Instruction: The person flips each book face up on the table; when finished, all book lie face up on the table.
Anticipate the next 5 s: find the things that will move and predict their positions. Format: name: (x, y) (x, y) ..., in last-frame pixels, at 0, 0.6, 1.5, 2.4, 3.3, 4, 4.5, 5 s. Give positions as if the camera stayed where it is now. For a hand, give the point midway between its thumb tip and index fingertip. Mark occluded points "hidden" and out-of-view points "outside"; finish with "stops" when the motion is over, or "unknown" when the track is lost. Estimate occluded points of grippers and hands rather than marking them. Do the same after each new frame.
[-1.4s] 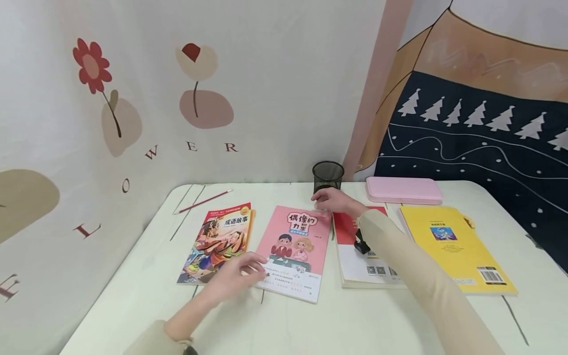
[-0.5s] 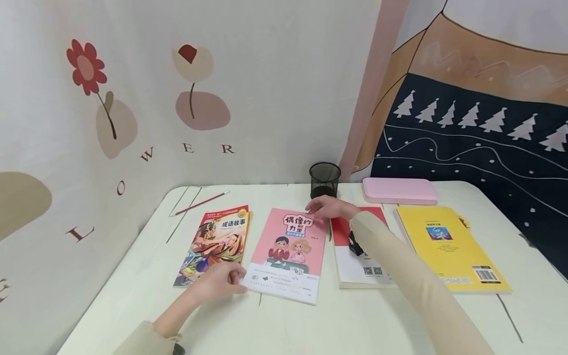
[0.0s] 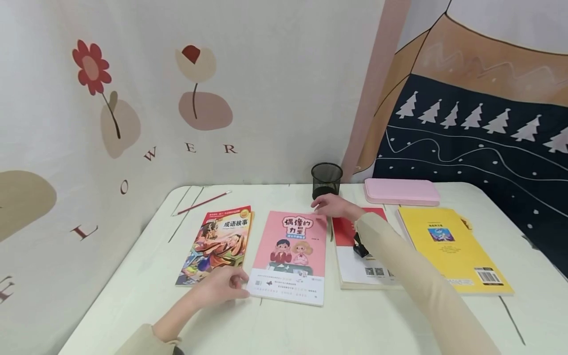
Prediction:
left hand: (241, 290) (242, 291) (242, 298) (245, 287) (266, 267) (304, 263) (320, 266) (328, 262)
right hand: (305, 211) (306, 216) (307, 216) (306, 209) (331, 214) (357, 211) (370, 207) (371, 211)

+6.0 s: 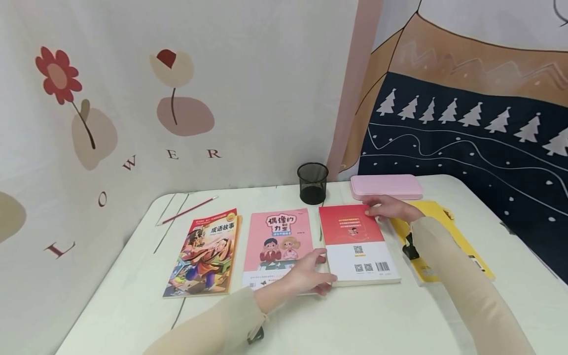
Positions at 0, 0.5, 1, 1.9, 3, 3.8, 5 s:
thick red and white book: (357, 244) (358, 244) (359, 241) (364, 237) (371, 227) (381, 224) (374, 223)
left hand: (325, 265) (324, 269) (324, 267) (328, 261) (328, 252) (338, 255) (337, 258)
right hand: (356, 210) (359, 209) (364, 202) (369, 200) (382, 184) (390, 174) (389, 174)

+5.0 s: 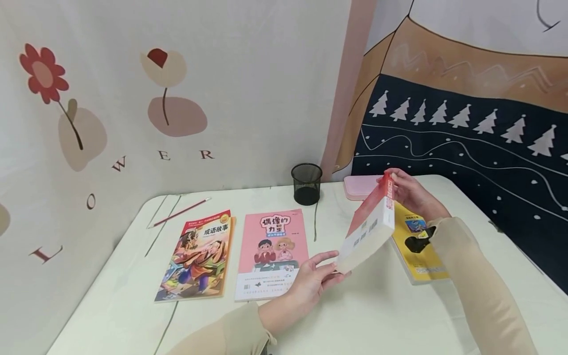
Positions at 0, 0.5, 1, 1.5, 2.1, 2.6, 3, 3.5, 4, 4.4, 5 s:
thick red and white book: (368, 223) (366, 224) (361, 225) (361, 222) (352, 227) (347, 232) (346, 236) (347, 238) stops
left hand: (332, 259) (332, 259) (335, 261) (336, 263) (339, 271) (344, 275) (349, 279) (355, 282) (358, 279) (361, 284) (366, 289)
right hand: (382, 174) (379, 173) (378, 174) (376, 175) (357, 175) (345, 179) (337, 186) (331, 193) (326, 196) (323, 199) (322, 200)

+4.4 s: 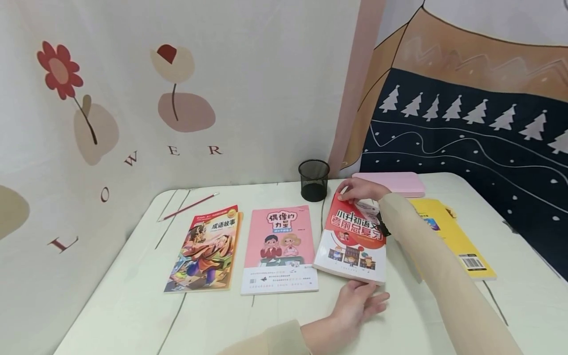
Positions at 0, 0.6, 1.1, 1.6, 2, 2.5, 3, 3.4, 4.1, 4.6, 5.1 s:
left hand: (367, 282) (371, 287) (372, 289) (365, 291) (343, 273) (315, 255) (318, 264) (322, 271) (324, 274) (329, 262) (352, 260)
right hand: (330, 196) (329, 197) (327, 200) (338, 198) (358, 202) (368, 209) (366, 209) (360, 208) (359, 209) (381, 199) (412, 201)

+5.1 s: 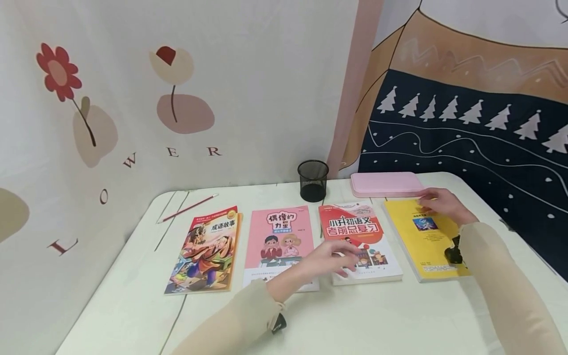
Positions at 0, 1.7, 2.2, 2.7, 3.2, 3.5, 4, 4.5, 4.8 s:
left hand: (352, 259) (432, 279) (434, 279) (440, 281) (438, 280) (437, 274) (431, 275) (431, 274) (425, 265)
right hand: (411, 200) (424, 203) (425, 204) (426, 200) (429, 195) (433, 188) (445, 184) stops

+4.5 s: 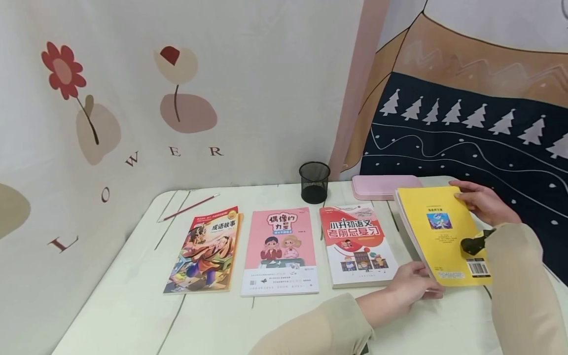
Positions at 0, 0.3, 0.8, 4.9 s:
yellow book: (444, 236) (443, 235) (442, 234) (453, 217)
left hand: (431, 279) (425, 270) (416, 262) (412, 257)

